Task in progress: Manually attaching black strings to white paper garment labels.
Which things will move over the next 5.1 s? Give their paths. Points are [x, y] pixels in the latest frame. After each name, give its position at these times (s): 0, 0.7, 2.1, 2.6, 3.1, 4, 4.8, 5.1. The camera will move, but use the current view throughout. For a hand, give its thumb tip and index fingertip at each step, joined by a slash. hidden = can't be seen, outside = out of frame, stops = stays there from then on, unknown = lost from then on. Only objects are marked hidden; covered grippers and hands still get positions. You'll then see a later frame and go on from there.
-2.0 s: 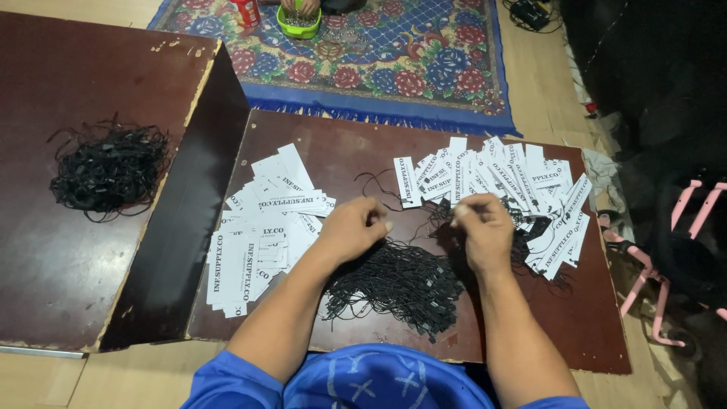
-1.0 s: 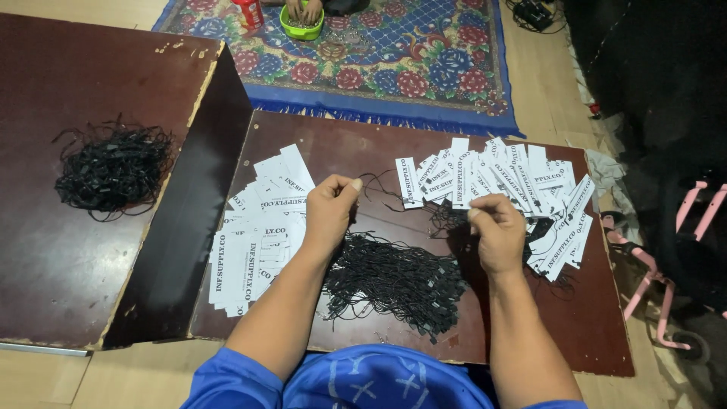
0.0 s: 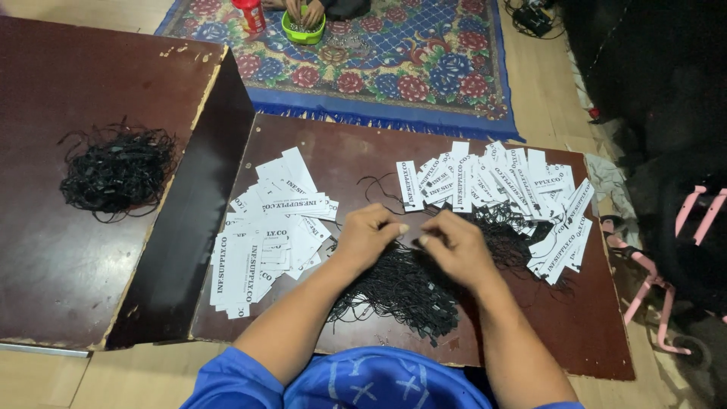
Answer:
white paper garment label: [294, 204] [294, 204] hidden hidden [306, 174] [328, 178] [352, 201] [369, 213]
left hand: [404, 229]/[399, 229] [415, 233]/[402, 250] [338, 196]/[333, 187] [306, 208]/[302, 195] [306, 175]/[303, 179] [326, 181]/[333, 163] [356, 188]/[359, 172] [376, 202]/[378, 184]
right hand: [423, 240]/[423, 232] [408, 238]/[411, 244] [414, 230]/[415, 235] stops

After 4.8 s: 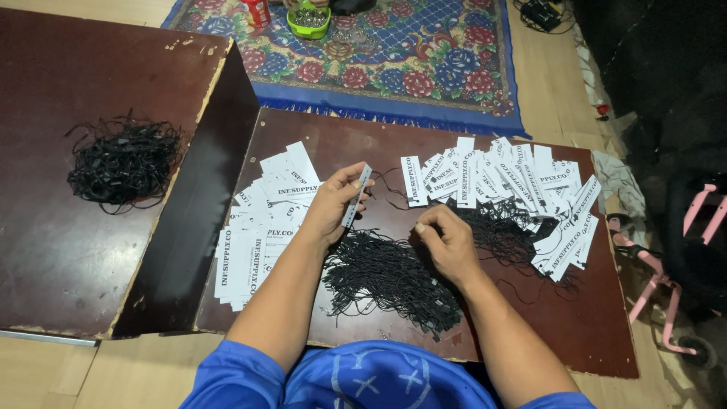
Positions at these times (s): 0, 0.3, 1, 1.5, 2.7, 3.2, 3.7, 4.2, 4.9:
black tag string: [416, 229] [417, 230] [425, 225] [416, 228] [408, 231] [400, 213] [415, 230] [409, 218] [417, 209]
white paper garment label: [357, 195] [374, 208] [399, 234] [398, 246] [407, 216] [419, 200] [426, 193] [431, 189] [467, 175]
left hand: [361, 183]/[364, 167] [380, 198]/[383, 179] [407, 222]/[418, 209] [411, 225]/[416, 220] [402, 213]/[406, 219] [383, 195]/[380, 198] [404, 224]/[400, 221] [389, 203]/[384, 208] [378, 195]/[373, 200]
right hand: [421, 225]/[421, 230] [421, 224]/[421, 229] [428, 217]/[427, 222] [417, 226]/[418, 230] [420, 230]/[422, 232] [427, 222]/[427, 222] [429, 219]/[430, 218] [431, 218]/[431, 218] [459, 205]/[455, 207]

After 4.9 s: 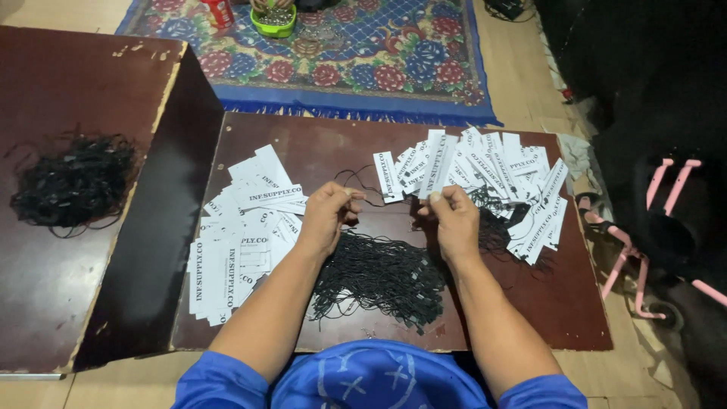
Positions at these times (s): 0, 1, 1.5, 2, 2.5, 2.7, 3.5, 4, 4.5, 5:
black tag string: [392, 204] [476, 202] hidden hidden hidden hidden hidden hidden hidden hidden
white paper garment label: [438, 167] [484, 162] [466, 162] stops
white paper garment label: [274, 194] hidden hidden [274, 171] [311, 199] [312, 200] [354, 179] [345, 171] [356, 187] [358, 189]
left hand: [352, 194]/[348, 198] [275, 186]/[263, 172] [289, 191]/[282, 188] [274, 162]/[276, 171] [303, 182]/[302, 160] [302, 181]/[304, 166] [327, 182]/[325, 178] [342, 198]/[335, 179] [357, 207]/[362, 194] [360, 195]/[369, 197]
right hand: [433, 197]/[430, 199] [489, 186]/[492, 176] [471, 186]/[473, 178] [404, 213]/[402, 207] [391, 227]/[388, 219] [398, 234]/[394, 227] [406, 239]/[402, 232] [400, 238]/[405, 237] [425, 246]/[426, 240] [438, 249]/[439, 243]

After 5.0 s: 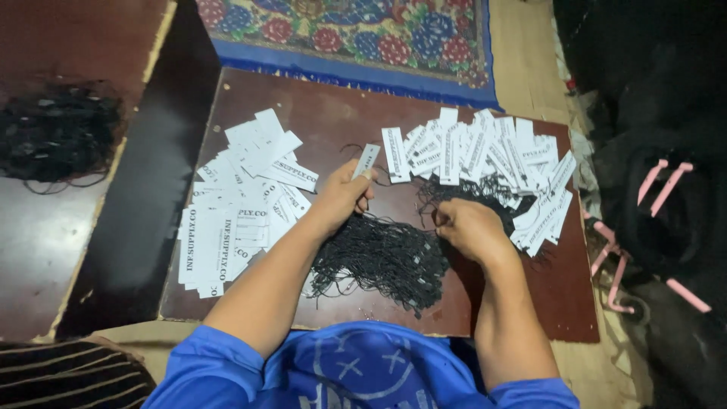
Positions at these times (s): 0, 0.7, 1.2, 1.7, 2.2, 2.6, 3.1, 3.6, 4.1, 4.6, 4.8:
white paper garment label: [365, 166] [365, 166] [385, 182] [396, 192] [356, 162] [372, 176] [380, 182] [377, 174] [392, 189] [394, 197] [393, 198]
black tag string: hidden hidden [422, 224] [418, 209] [419, 198] [398, 207] [386, 207] [394, 203] [407, 198] stops
left hand: [368, 173]/[376, 176] [373, 174]/[379, 178] [392, 199]/[395, 196] [400, 216]/[400, 214] [361, 180]/[361, 179] [383, 190]/[390, 183] [384, 198]/[391, 184] [375, 177]/[388, 177] [385, 197]/[397, 176] [389, 198]/[402, 187] [391, 200]/[400, 188]
right hand: [442, 234]/[443, 228] [439, 226]/[436, 223] [435, 226]/[429, 220] [435, 205]/[434, 197] [484, 197]/[484, 188] [419, 210]/[416, 198] [385, 211]/[387, 205] [406, 194]/[405, 196] [412, 187]/[409, 193] [411, 190]/[410, 194] [408, 192]/[407, 196]

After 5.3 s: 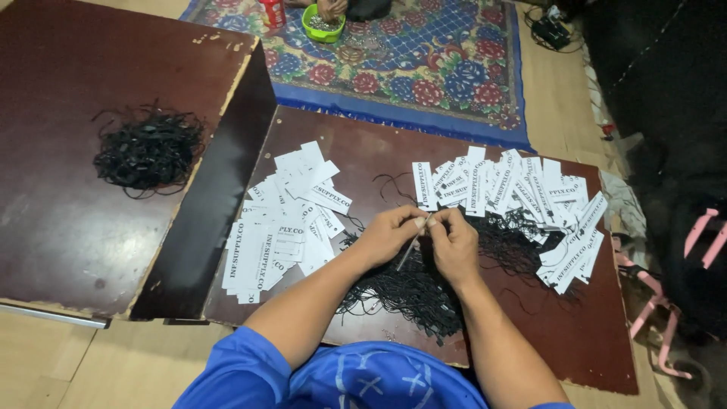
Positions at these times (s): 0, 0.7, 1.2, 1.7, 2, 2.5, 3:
white paper garment label: [411, 244] [404, 249] [401, 247] [401, 248] [402, 248] [402, 244] [419, 204]
black tag string: [428, 224] [421, 226] [417, 226] [418, 225] [418, 222] [417, 220] [413, 219]
left hand: [421, 220]/[430, 216] [417, 221]/[418, 226] [413, 218]/[415, 223] [410, 216]/[415, 224] [413, 214]/[417, 220] [408, 210]/[412, 217] [403, 206]/[407, 209]
right hand: [434, 220]/[434, 223] [425, 228]/[426, 232] [417, 233]/[422, 224] [417, 233]/[423, 225] [417, 232]/[420, 225] [425, 231]/[424, 228] [439, 218]/[436, 222]

